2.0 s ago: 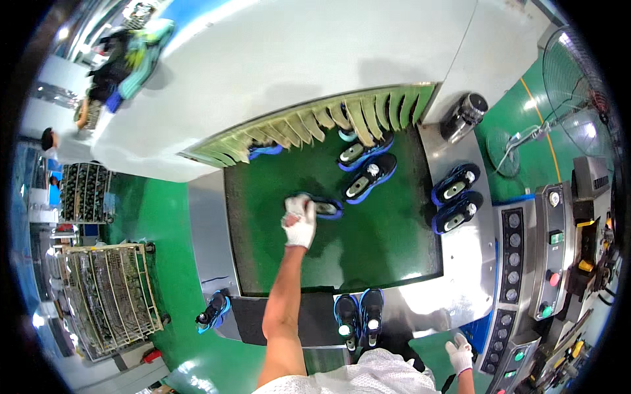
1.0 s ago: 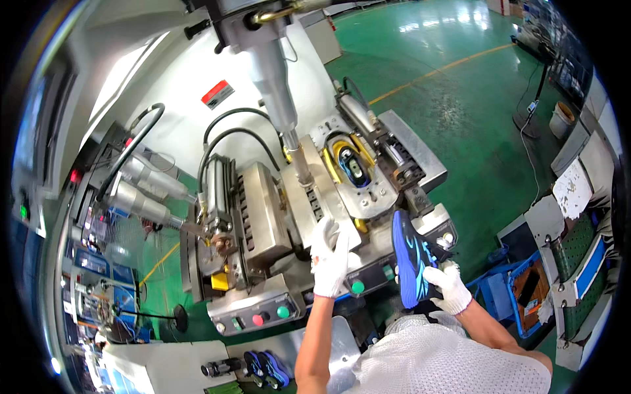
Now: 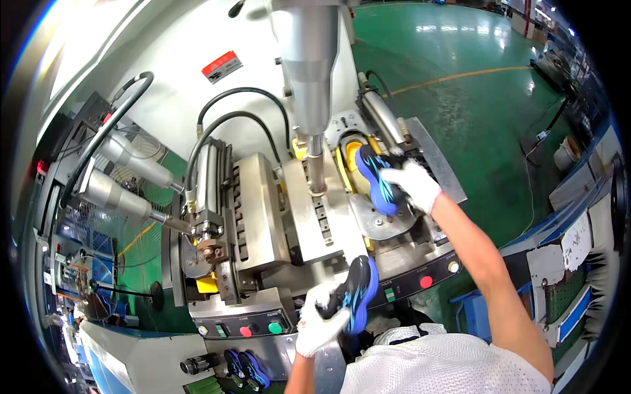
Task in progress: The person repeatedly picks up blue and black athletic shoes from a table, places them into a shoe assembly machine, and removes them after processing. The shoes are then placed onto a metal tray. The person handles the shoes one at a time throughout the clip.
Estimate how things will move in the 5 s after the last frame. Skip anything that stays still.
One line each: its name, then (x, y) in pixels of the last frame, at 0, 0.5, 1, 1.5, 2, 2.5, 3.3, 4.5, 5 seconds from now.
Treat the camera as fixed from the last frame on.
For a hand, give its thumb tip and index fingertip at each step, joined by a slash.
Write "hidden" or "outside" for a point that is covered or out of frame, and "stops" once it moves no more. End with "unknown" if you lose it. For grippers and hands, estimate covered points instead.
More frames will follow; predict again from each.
black and blue athletic shoe: (379, 179) (385, 142) stops
black and blue athletic shoe: (356, 293) (320, 374) (322, 372) outside outside stops
black and blue athletic shoe: outside outside outside outside outside outside (311, 347) (300, 335) (296, 320)
left hand: (347, 305)/(331, 284) (329, 374)/(318, 380) (336, 372)/(319, 376) outside outside outside (282, 362)/(290, 315) (278, 367)/(276, 368) (283, 357)/(272, 355)
right hand: (386, 181)/(388, 177) (375, 149)/(380, 144) (371, 284)/(349, 270) (361, 328)/(341, 308) (410, 327)/(408, 307) (339, 369)/(340, 352) (341, 335)/(319, 325) (313, 350)/(309, 329) (313, 330)/(300, 317)

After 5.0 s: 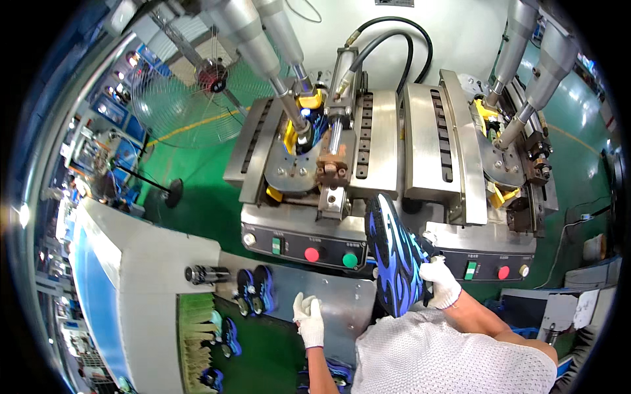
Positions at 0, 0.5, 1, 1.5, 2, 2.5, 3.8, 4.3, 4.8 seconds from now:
black and blue athletic shoe: (396, 256) (419, 236) (428, 251) (343, 183) (336, 130) (336, 113) hidden hidden hidden
black and blue athletic shoe: (314, 128) (314, 128) (312, 138) (279, 234) (308, 319) (316, 317) (278, 302) stops
black and blue athletic shoe: (211, 378) (211, 378) (211, 378) (211, 378) (211, 378) (211, 378) (220, 380) (248, 380) (322, 350)
left hand: (314, 301)/(299, 294) (310, 173)/(299, 156) (314, 135)/(299, 125) (285, 249)/(262, 237) (329, 329)/(315, 328) (336, 324)/(320, 326) (216, 383)/(211, 387) (250, 384)/(248, 385) (363, 343)/(356, 328)
right hand: (417, 271)/(392, 255) (432, 257)/(414, 235) (436, 278)/(433, 254) (350, 191)/(350, 183) (326, 134)/(330, 138) (316, 114)/(319, 114) (399, 294)/(393, 265) (347, 344)/(345, 319) (371, 337)/(370, 324)

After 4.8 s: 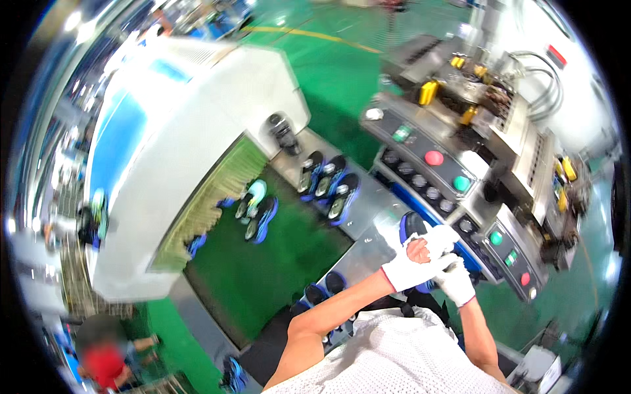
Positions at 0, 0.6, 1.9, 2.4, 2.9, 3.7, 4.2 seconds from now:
black and blue athletic shoe: (567, 187) (567, 187) (435, 242) (357, 273) (367, 273) (436, 274) outside
black and blue athletic shoe: (336, 287) (336, 287) (336, 287) (336, 287) (336, 287) (423, 259) outside
black and blue athletic shoe: (416, 246) (572, 291) (553, 186) (551, 178) hidden hidden hidden
left hand: (452, 259)/(452, 241) (549, 215)/(551, 194) (424, 254)/(410, 239) (371, 277)/(351, 283) (356, 311)/(334, 303) (409, 277)/(410, 251) (510, 382)/(530, 368)
right hand: (432, 272)/(437, 259) (535, 302)/(529, 299) (542, 186)/(542, 189) (544, 185)/(554, 182) (439, 259)/(446, 231) (429, 281)/(442, 266) outside

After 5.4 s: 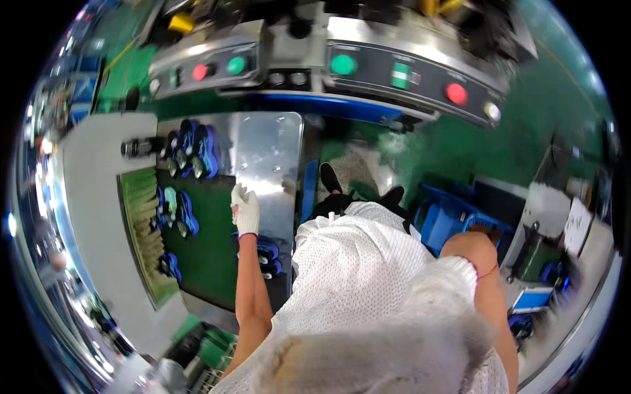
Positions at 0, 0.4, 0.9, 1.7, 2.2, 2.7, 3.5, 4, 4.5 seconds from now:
black and blue athletic shoe: hidden hidden hidden outside outside outside (253, 197) (251, 194) (240, 189)
black and blue athletic shoe: (185, 214) (186, 208) (212, 210) (276, 62) (322, 0) (320, 25) outside outside outside
left hand: (254, 192)/(241, 182) (184, 205)/(178, 204) (208, 210)/(197, 211) (183, 76)/(175, 57) outside outside (273, 191)/(259, 198) (268, 193)/(256, 197) (254, 191)/(246, 189)
right hand: (335, 320)/(279, 335) (193, 180)/(155, 153) (286, 164)/(281, 140) (291, 56)/(280, 44) outside (325, 18)/(331, 23) outside outside (282, 90)/(263, 59)

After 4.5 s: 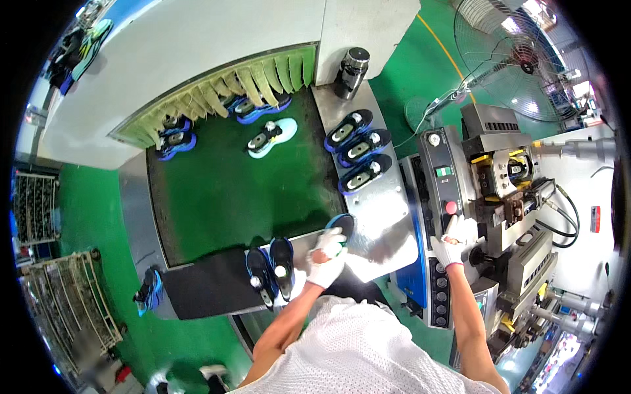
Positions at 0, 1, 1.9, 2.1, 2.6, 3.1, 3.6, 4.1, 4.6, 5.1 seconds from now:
black and blue athletic shoe: (337, 232) (369, 194) stops
black and blue athletic shoe: (522, 296) (522, 296) (522, 296) (522, 296) (522, 296) (507, 279) (491, 302) (379, 233) (382, 244) (382, 244)
black and blue athletic shoe: (176, 145) (176, 138) (371, 266) (435, 306) (485, 340) (482, 375) (520, 292) (513, 282) hidden hidden
mint green and black athletic shoe: (271, 138) (271, 138) (271, 138) (271, 138) (271, 138) (271, 138) (271, 138) (271, 138) (271, 138) (278, 152)
left hand: (342, 249)/(341, 240) (168, 143)/(156, 141) (344, 219)/(345, 226) (407, 252)/(404, 255) (514, 320)/(522, 317) (508, 284)/(516, 265) (477, 297)/(494, 280) (374, 250)/(366, 228) (355, 222)/(351, 204) (283, 160)/(276, 150)
right hand: (431, 236)/(454, 215) (400, 298)/(414, 288) (350, 281)/(374, 251) (396, 313)/(419, 284) (469, 334)/(456, 325) (453, 375)/(442, 374) (520, 294)/(516, 299) (510, 280)/(514, 281) (441, 291)/(467, 279) (416, 304)/(435, 291)

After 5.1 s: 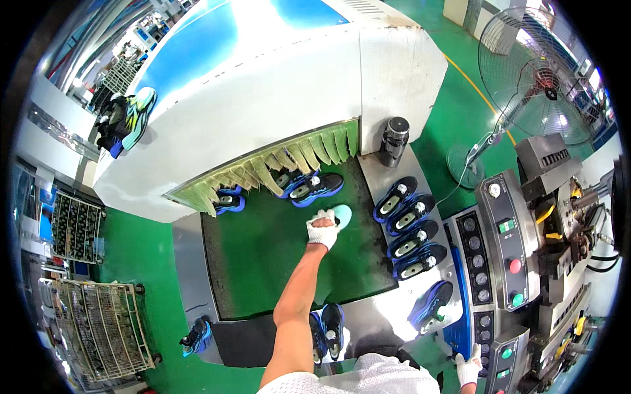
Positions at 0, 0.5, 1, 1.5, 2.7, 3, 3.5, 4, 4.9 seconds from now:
black and blue athletic shoe: (431, 305) (431, 305) (431, 305) (431, 298) (426, 273) (432, 278) stops
black and blue athletic shoe: hidden hidden hidden hidden (592, 228) (592, 228) (592, 228) (566, 215) (449, 290)
mint green and black athletic shoe: (332, 220) (433, 311) (526, 332) (530, 335) (532, 326) (537, 333) (547, 323) (538, 335) (541, 197)
left hand: (337, 227)/(330, 217) (413, 325)/(420, 296) (452, 293)/(450, 275) (426, 315)/(422, 292) (416, 286)/(419, 264) (447, 282)/(448, 256) (554, 220)/(558, 210) (547, 206)/(549, 190) (421, 305)/(405, 290)
right hand: (460, 359)/(480, 345) (454, 328)/(440, 318) (535, 350)/(524, 328) (529, 357)/(530, 346) (532, 347)/(527, 333) (535, 350)/(534, 334) (543, 340)/(545, 324) (537, 350)/(538, 337) (541, 196)/(542, 199)

